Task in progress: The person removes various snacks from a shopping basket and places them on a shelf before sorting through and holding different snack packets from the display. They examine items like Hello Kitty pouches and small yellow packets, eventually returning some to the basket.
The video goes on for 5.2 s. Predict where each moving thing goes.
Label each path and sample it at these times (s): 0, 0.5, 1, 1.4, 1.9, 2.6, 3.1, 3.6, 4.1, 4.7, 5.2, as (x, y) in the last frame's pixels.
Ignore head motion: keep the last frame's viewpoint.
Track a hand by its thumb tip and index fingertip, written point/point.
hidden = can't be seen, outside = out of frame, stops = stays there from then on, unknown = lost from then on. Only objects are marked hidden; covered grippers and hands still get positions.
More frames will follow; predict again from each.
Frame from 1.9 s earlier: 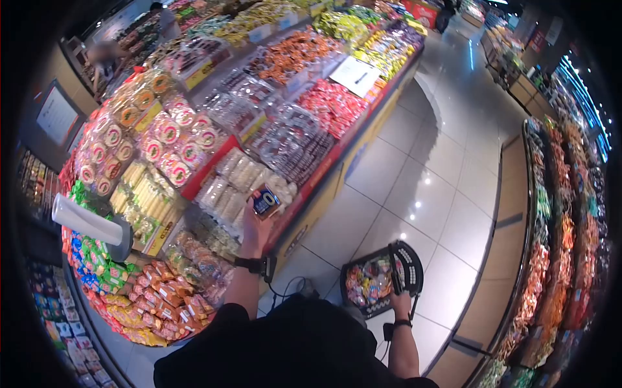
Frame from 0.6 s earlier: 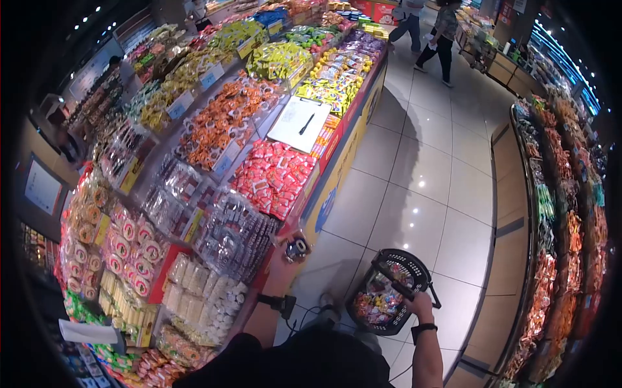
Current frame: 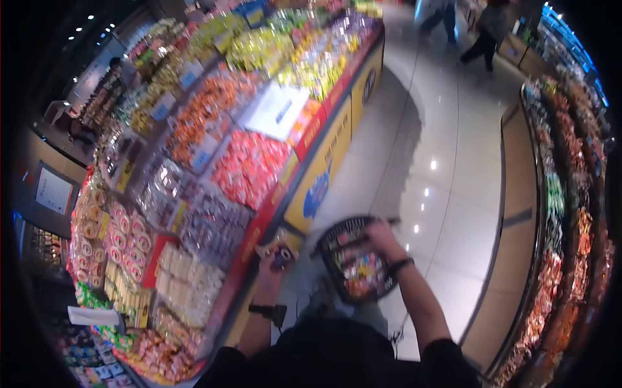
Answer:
black wheeled shopping basket: (358, 262) (350, 249) stops
clear-wrapped cake with dark blue label: (280, 254) (325, 282) (338, 251) (341, 251) (344, 253) (341, 253) (341, 253) (341, 253) (341, 253) hidden hidden
yellow Hello Kitty pouch: hidden hidden (361, 261) (361, 261) (361, 261) (364, 262) (361, 260) (361, 257) (405, 274) (486, 241) (436, 161)
yellow Hello Kitty pouch: hidden hidden hidden hidden hidden (364, 257) (367, 254) (361, 250) (401, 262) (485, 225) (435, 139)
left hand: (272, 254)/(275, 248) (324, 281)/(325, 275) (338, 256)/(334, 248) (336, 253)/(339, 243) (341, 255)/(341, 246) (337, 253)/(338, 244) (354, 261)/(350, 258) (349, 267)/(346, 266) (389, 289)/(384, 269) (484, 243)/(482, 233) (427, 152)/(422, 145)
right hand: (363, 240)/(365, 232) (336, 197)/(335, 186) (333, 189)/(332, 177) (360, 268)/(362, 265) (364, 257)/(368, 253) (365, 260)/(373, 263) (359, 257)/(359, 256) (361, 252)/(362, 254) (402, 268)/(397, 266) (488, 240)/(479, 231) (458, 164)/(454, 155)

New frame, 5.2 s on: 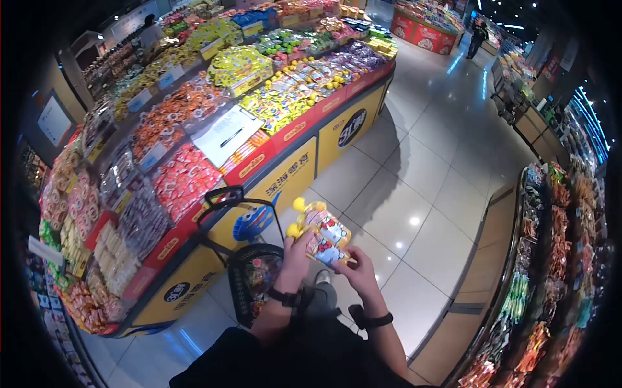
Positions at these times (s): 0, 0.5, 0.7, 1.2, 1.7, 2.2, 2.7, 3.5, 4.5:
yellow Hello Kitty pouch: (321, 247) (367, 136) (384, 108) (339, 73) hidden hidden hidden (308, 50) (308, 50)
yellow Hello Kitty pouch: (327, 223) (354, 215) (358, 214) (365, 211) (365, 211) (364, 209) (390, 191) (319, 67) (326, 68)
small yellow snack packet with blue logo: hidden (349, 134) (354, 123) (331, 124) (342, 132) (345, 170) (349, 145) (280, 102) (272, 114)
left hand: (310, 235)/(310, 224) (344, 132)/(347, 132) (348, 117)/(350, 116) (327, 119)/(323, 119) (342, 130)/(340, 132) (346, 170)/(342, 170) (351, 144)/(347, 145) (285, 103)/(275, 101) (274, 114)/(267, 118)
right hand: (337, 263)/(343, 249) (375, 151)/(373, 151) (390, 127)/(385, 128) (340, 85)/(338, 88) (393, 159)/(394, 162) (365, 209)/(366, 202) (397, 187)/(400, 188) (325, 65)/(325, 67) (335, 81)/(338, 80)

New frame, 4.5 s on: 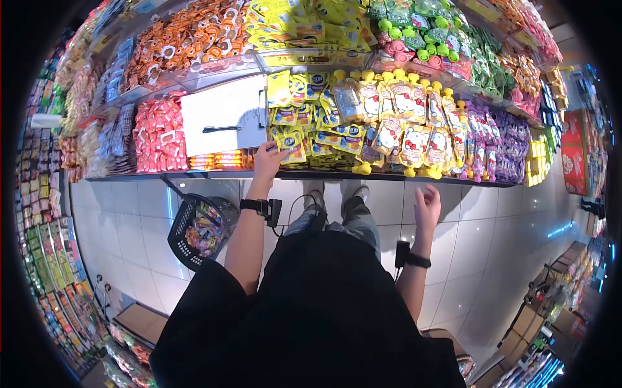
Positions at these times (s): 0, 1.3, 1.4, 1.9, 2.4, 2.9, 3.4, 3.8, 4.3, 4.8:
pink Hello Kitty pouch: hidden hidden hidden hidden hidden (202, 250) (203, 248) (202, 248) (188, 255) (197, 261)
pink Hello Kitty pouches: hidden hidden hidden hidden hidden (191, 256) (193, 254) (193, 252) (179, 253) (185, 258)
left hand: (287, 151)/(279, 143) (251, 309)/(254, 308) (240, 310)/(243, 309) (205, 309)/(209, 307) (194, 294)/(195, 295) (192, 264)/(188, 266) (191, 264)/(188, 265) (191, 264)/(188, 265) (189, 258)/(191, 257) (196, 260)/(199, 257)
right hand: (417, 189)/(426, 185) (293, 267)/(292, 253) (273, 272)/(272, 258) (214, 282)/(215, 271) (191, 255)/(194, 249) (200, 246)/(201, 237) (203, 256)/(208, 248) (202, 257)/(208, 247) (189, 258)/(192, 256) (196, 258)/(200, 248)

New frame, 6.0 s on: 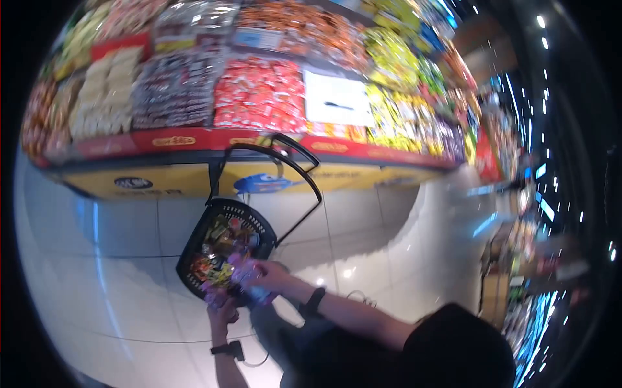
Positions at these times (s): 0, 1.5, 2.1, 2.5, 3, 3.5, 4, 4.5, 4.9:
pink Hello Kitty pouch: (218, 294) (465, 185) (461, 155) (458, 144) (450, 140) (451, 140) (455, 143) (450, 145) (448, 145)
pink Hello Kitty pouches: (250, 276) (490, 195) (479, 178) (475, 157) (463, 142) (460, 143) (463, 146) (456, 148) (456, 145)
left hand: (232, 302)/(227, 297) (467, 193)/(463, 183) (461, 154)/(460, 155) (457, 143)/(455, 142) (450, 141)/(447, 140) (450, 139)/(447, 142) (452, 142)/(451, 145) (450, 151)/(449, 157) (450, 153)/(448, 161)
right hand: (248, 283)/(246, 268) (480, 202)/(480, 194) (474, 181)/(472, 180) (471, 159)/(470, 158) (461, 146)/(459, 146) (461, 144)/(459, 146) (462, 154)/(460, 155) (455, 154)/(452, 154) (455, 152)/(454, 153)

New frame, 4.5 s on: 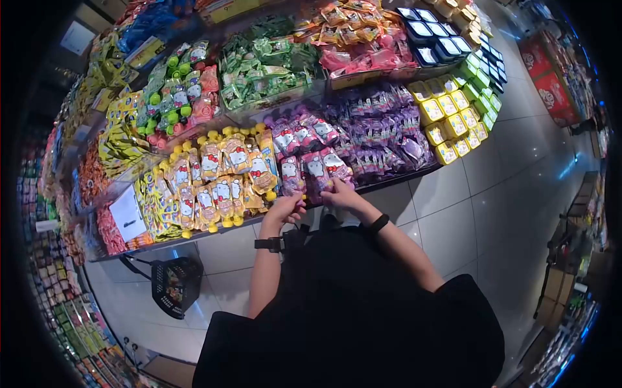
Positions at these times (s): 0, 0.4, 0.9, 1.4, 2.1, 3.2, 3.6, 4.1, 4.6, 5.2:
left hand: (299, 191)/(303, 204) (309, 191)/(307, 208) (304, 215)/(301, 216) (225, 288)/(225, 286) (189, 339)/(192, 339) (175, 314)/(173, 314) (177, 313)/(175, 313) (176, 313)/(174, 313) (162, 302)/(163, 300) (168, 304)/(168, 299)
right hand: (321, 192)/(326, 186) (324, 183)/(334, 180) (329, 189)/(341, 179) (249, 278)/(251, 272) (170, 311)/(168, 305) (171, 297)/(170, 291) (172, 296)/(169, 290) (169, 295)/(169, 291) (160, 294)/(162, 296) (167, 306)/(166, 302)

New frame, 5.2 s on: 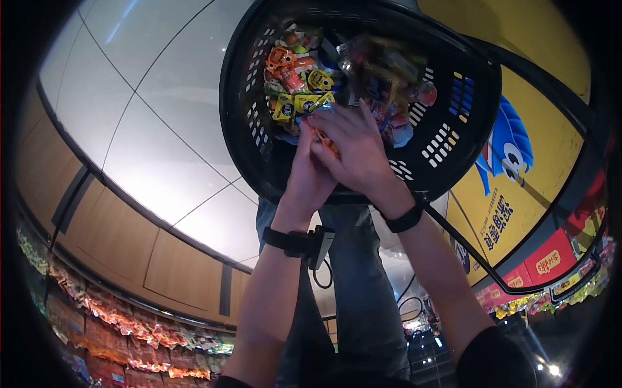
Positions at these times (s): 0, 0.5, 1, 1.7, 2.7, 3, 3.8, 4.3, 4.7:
red-orange snack packets: (325, 142) (289, 152) (280, 200) outside hidden outside outside (490, 375) (504, 351)
small green snack packet: hidden hidden hidden outside hidden outside outside (483, 374) (503, 350)
bunch of orange and red candy packets: (288, 68) (288, 68) (287, 52) (526, 368) hidden outside outside hidden hidden
left hand: (302, 123)/(334, 114) (297, 142)/(301, 117) (293, 202)/(297, 172) outside unknown
right hand: (315, 149)/(320, 119) (296, 71)/(312, 35) (280, 79)/(275, 59) (526, 380)/(549, 354) unknown

